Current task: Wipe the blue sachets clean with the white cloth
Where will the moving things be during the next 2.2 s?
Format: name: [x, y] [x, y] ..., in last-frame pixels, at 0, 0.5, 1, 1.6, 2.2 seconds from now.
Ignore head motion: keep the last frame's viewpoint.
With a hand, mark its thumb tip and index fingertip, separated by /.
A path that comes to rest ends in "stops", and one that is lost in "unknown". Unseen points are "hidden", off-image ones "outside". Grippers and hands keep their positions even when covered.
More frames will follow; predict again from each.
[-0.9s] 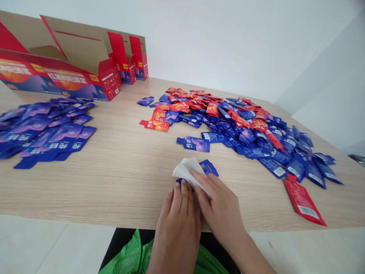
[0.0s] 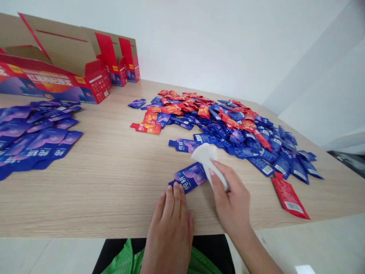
white cloth: [209, 160] [202, 164] [214, 164] [212, 163] [215, 162]
right hand: [212, 174]/[206, 162] [208, 175]/[200, 167] [220, 171]/[213, 164] stops

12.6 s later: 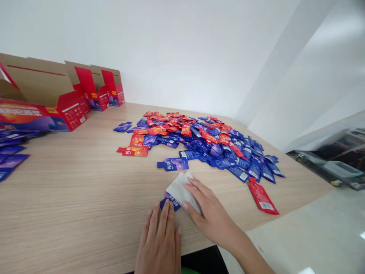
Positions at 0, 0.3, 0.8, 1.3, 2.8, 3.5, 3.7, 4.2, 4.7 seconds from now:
white cloth: [184, 190] [203, 183] [201, 185] [197, 178] [174, 188] [174, 194] [189, 180] [179, 191] [181, 186]
blue sachet: [174, 198] [182, 192] [184, 191] [182, 194] [186, 191] [186, 188] [181, 196] [186, 185] [181, 199]
left hand: [175, 231]/[177, 204] [173, 234]/[180, 207] [171, 238]/[183, 211] [174, 236]/[176, 212] [174, 237]/[177, 215] [174, 237]/[177, 215] [173, 236]/[178, 214] [174, 237]/[178, 215] [175, 236]/[179, 212]
right hand: [187, 203]/[185, 185] [211, 189]/[202, 181] [207, 193]/[195, 177] [200, 190]/[190, 177] [187, 205]/[169, 191] [186, 210]/[166, 195] [201, 196]/[182, 182] [191, 210]/[169, 196] [196, 200]/[179, 187]

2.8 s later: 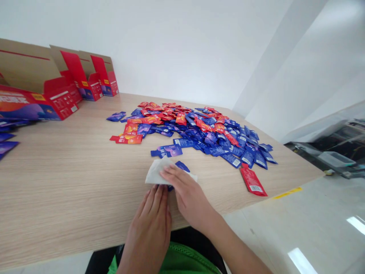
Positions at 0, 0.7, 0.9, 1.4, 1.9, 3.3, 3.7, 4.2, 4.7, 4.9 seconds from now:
white cloth: [164, 172] [165, 178] [181, 166] [170, 175] [172, 170] [201, 161] [201, 161] [163, 185] [203, 170] [169, 179]
blue sachet: [176, 174] [176, 171] [172, 179] [176, 168] [172, 181] [175, 171] [176, 183] [179, 180] [179, 184] [176, 189]
left hand: [164, 215]/[168, 197] [164, 215]/[168, 197] [164, 215]/[168, 195] [164, 215]/[169, 197] [165, 215]/[170, 194] [165, 183]/[165, 177] [159, 180]/[161, 176] [164, 214]/[167, 191] [167, 213]/[165, 192] [167, 214]/[167, 194]
right hand: [177, 187]/[160, 174] [177, 191]/[156, 178] [192, 180]/[174, 167] [182, 192]/[160, 180] [186, 183]/[169, 171] [208, 173]/[196, 162] [208, 171]/[198, 160] [173, 198]/[154, 185] [214, 185]/[201, 171] [187, 197]/[169, 180]

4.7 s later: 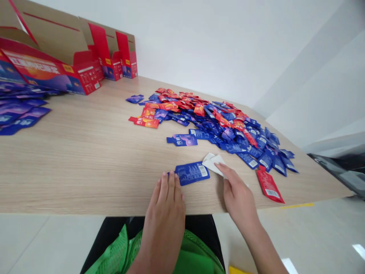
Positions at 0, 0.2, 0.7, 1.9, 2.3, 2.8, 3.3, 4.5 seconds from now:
white cloth: [217, 164] [184, 166] [220, 170] [218, 165] [185, 170] [189, 168] [214, 165] [213, 164]
right hand: [227, 181]/[215, 164] [200, 187]/[185, 167] [227, 184]/[215, 168] [224, 182]/[212, 165] [192, 186]/[174, 171] [202, 186]/[186, 168] [222, 181]/[212, 164] [222, 180]/[210, 163]

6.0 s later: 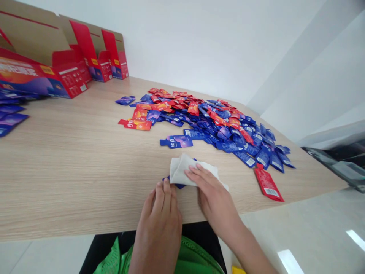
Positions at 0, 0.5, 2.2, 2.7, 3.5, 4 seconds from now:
white cloth: [191, 172] [180, 175] [216, 166] [217, 166] [217, 165] [220, 166]
blue sachet: [183, 177] [186, 169] outside outside outside outside
blue sachet: [178, 142] [178, 142] [178, 142] [178, 142] [179, 141] [180, 165]
left hand: [175, 208]/[173, 186] [174, 209]/[174, 191] outside unknown
right hand: [204, 188]/[185, 173] [194, 189]/[172, 177] [220, 177]/[212, 165] [220, 177]/[212, 164] [221, 176]/[211, 165] [225, 176]/[215, 165]

